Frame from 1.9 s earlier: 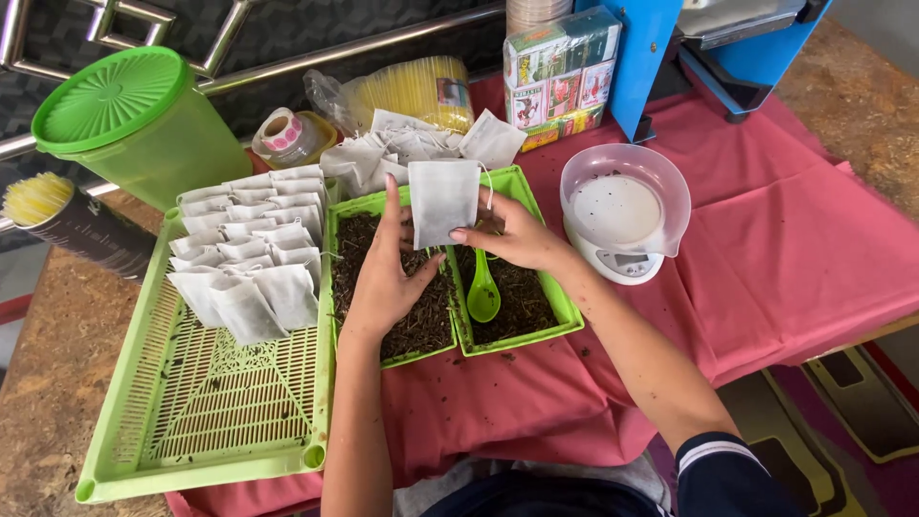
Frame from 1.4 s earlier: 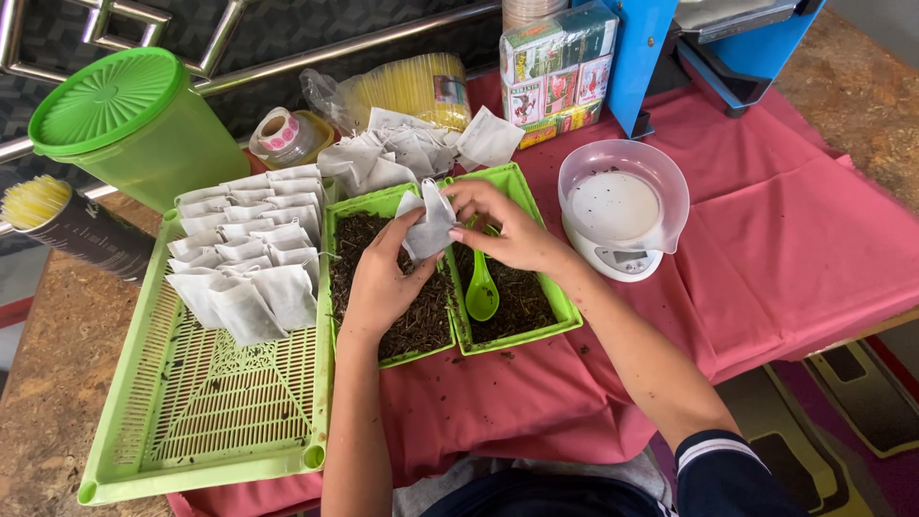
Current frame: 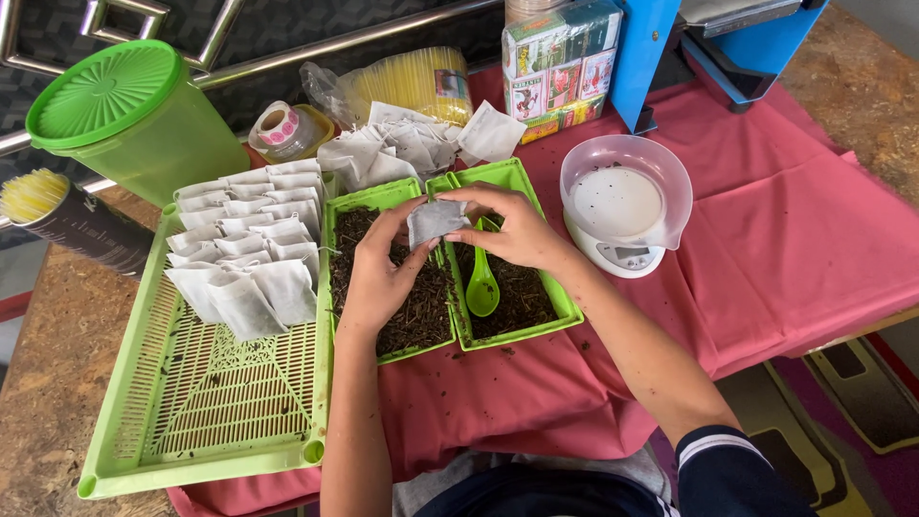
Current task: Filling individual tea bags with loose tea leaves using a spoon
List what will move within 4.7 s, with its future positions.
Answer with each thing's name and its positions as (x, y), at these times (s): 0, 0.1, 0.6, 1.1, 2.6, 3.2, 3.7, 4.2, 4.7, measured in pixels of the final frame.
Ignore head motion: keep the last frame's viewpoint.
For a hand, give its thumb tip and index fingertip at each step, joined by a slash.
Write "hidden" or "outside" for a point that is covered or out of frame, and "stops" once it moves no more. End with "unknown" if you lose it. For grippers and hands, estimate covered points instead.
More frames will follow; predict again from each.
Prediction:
white drawstring tea bag: (438, 221) (438, 221) (442, 213) (450, 224) (343, 198) (346, 198) (407, 213) (432, 231) (434, 247)
green plastic spoon: (481, 276) (481, 276) (481, 276) (481, 276) (397, 230) (409, 229) (472, 204) (491, 193) (492, 188)
left hand: (435, 237)/(425, 192) (436, 237)/(425, 195) (443, 234)/(430, 217) (442, 243)/(436, 218) (341, 220)/(326, 217) (338, 218)/(329, 213) (391, 218)/(380, 190) (399, 219)/(416, 234) (404, 232)/(409, 221)
right hand: (451, 239)/(439, 195) (451, 239)/(440, 196) (456, 226)/(445, 189) (453, 244)/(431, 177) (408, 225)/(400, 225) (403, 212)/(404, 228) (486, 165)/(483, 181) (504, 153)/(501, 170) (513, 140)/(513, 162)

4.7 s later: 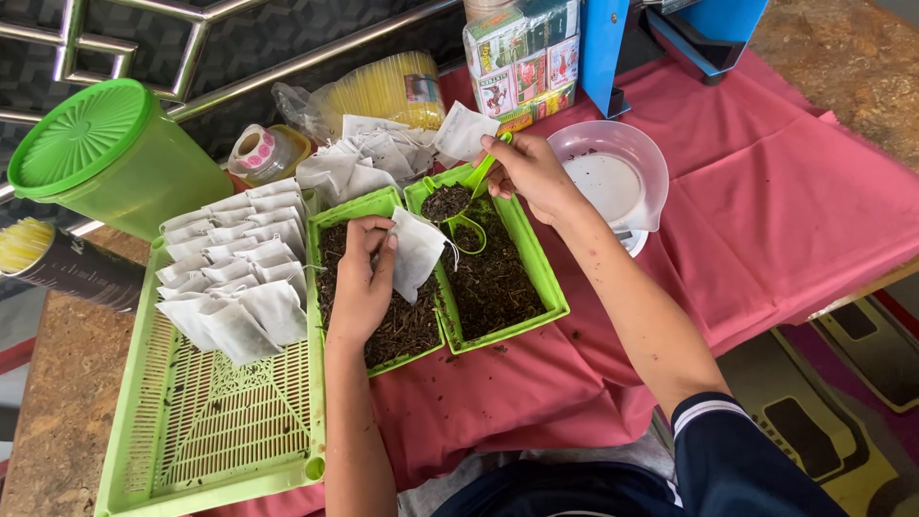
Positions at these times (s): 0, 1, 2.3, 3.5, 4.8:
green plastic spoon: (467, 187) (451, 188) (423, 207) (468, 277) (468, 277)
left hand: (383, 240)/(387, 228) (388, 239)/(386, 219) (376, 233)/(378, 217) (403, 241)/(367, 205) (387, 230)/(384, 232)
right hand: (481, 136)/(485, 158) (460, 159)/(452, 173) (441, 195)/(421, 192) (423, 258)/(421, 239) (433, 208)/(425, 208)

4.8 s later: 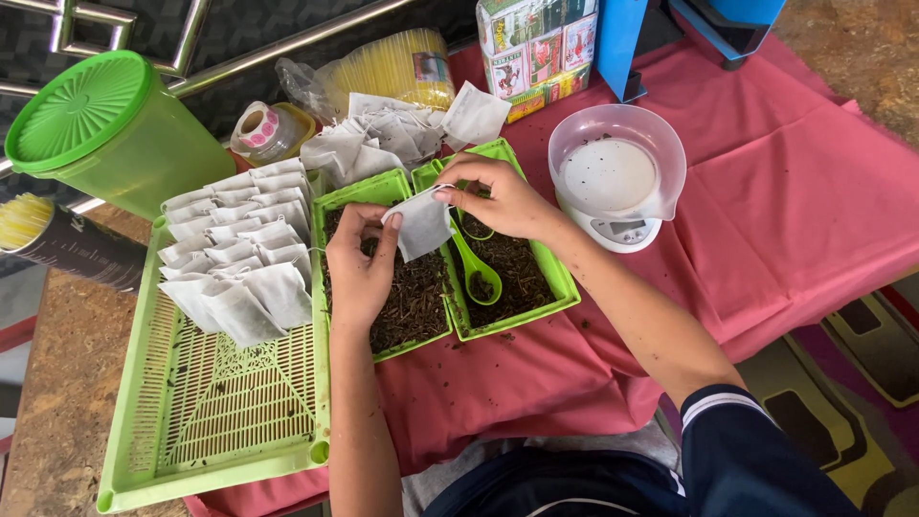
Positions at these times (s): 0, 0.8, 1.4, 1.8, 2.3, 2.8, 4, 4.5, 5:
white drawstring tea bag: (421, 224) (429, 232) (421, 190) (476, 150) (483, 147) (474, 129) (409, 230) (420, 212) (410, 208)
right hand: (440, 193)/(432, 193) (438, 202)/(421, 177) (451, 203)/(442, 194) (500, 127)/(491, 120) (503, 116)/(495, 118) (498, 117)/(499, 113) (435, 221)/(431, 222) (434, 219)/(429, 219) (439, 207)/(432, 203)

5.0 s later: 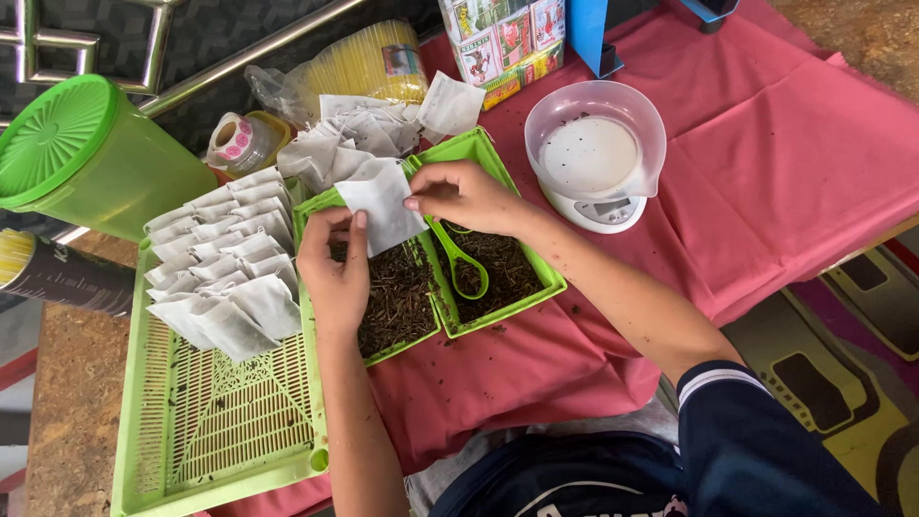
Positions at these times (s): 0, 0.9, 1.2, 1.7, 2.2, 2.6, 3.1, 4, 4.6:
white drawstring tea bag: (382, 205) (388, 202) (397, 207) (404, 207) (401, 209) (398, 210) (403, 218) (396, 233) (399, 233)
left hand: (359, 214)/(357, 216) (404, 235)/(383, 220) (405, 236)/(389, 225) (411, 239)/(397, 227) (402, 229)/(394, 222) (410, 228)/(400, 212) (395, 225)/(393, 211) (390, 222)/(380, 232) (388, 223)/(385, 226)
right hand: (413, 202)/(406, 198) (404, 204)/(397, 188) (403, 204)/(399, 197) (403, 204)/(396, 197) (402, 212)/(397, 216) (398, 216)/(394, 218) (401, 215)/(395, 215) (404, 219)/(406, 221) (404, 223)/(404, 212)

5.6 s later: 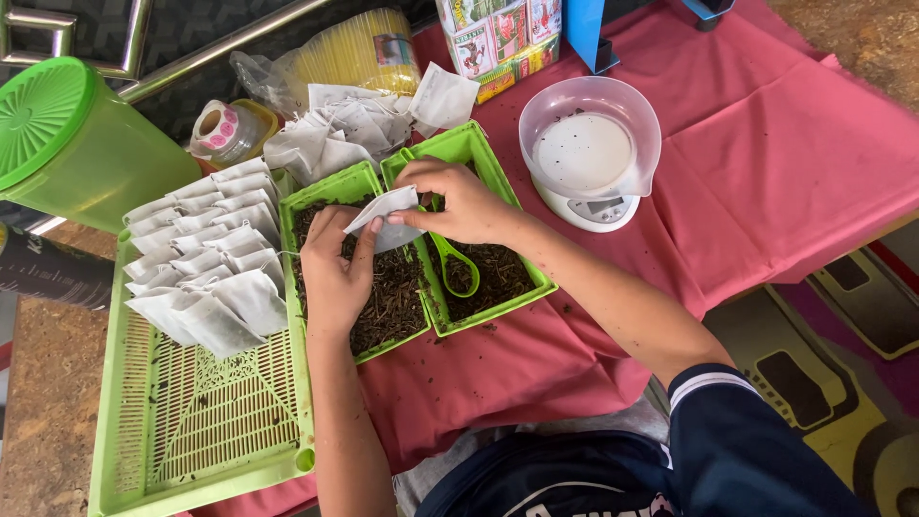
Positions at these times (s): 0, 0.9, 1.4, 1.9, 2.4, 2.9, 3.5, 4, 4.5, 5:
white drawstring tea bag: (388, 220) (381, 218) (377, 222) (373, 225) (421, 206) (432, 207) (432, 200) (480, 150) (560, 101) (560, 105)
left hand: (369, 215)/(374, 223) (369, 221)/(366, 228) (364, 221)/(362, 219) (355, 221)/(352, 218) (405, 202)/(402, 200) (415, 202)/(416, 202) (414, 189)/(413, 186) (463, 145)/(458, 143) (542, 96)/(533, 93) (544, 99)/(536, 95)
right hand: (393, 216)/(389, 202) (497, 269)/(485, 222) (621, 250)/(618, 213) (618, 248)/(619, 204) (614, 245)/(616, 207) (613, 244)/(614, 204) (617, 238)/(614, 209) (637, 235)/(627, 221) (635, 235)/(626, 214) (637, 234)/(633, 210)

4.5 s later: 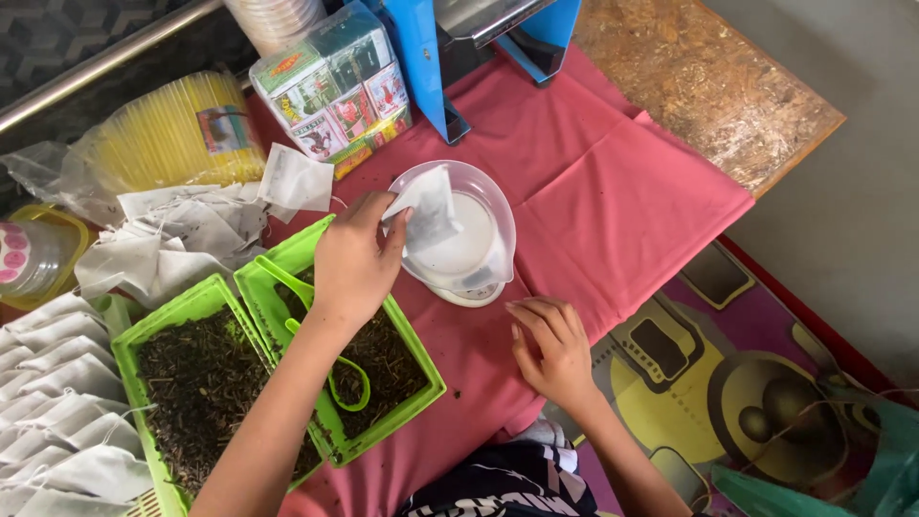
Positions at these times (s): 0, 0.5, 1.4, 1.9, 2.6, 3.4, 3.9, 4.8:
white drawstring tea bag: (427, 207) (428, 197) (415, 177) (416, 181) (416, 181) (380, 230) (318, 387) (322, 393)
left hand: (406, 214)/(397, 209) (410, 199)/(402, 195) (415, 187)/(379, 136) (406, 187)/(377, 144) (398, 182)/(362, 140) (360, 230)/(349, 228) (279, 406)/(281, 396) (294, 439)/(282, 411)
right hand: (517, 325)/(506, 307) (519, 324)/(511, 303) (517, 322)/(511, 303) (519, 322)/(511, 304) (520, 322)/(513, 303) (511, 336)/(518, 322) (371, 414)/(365, 377) (352, 408)/(360, 399)

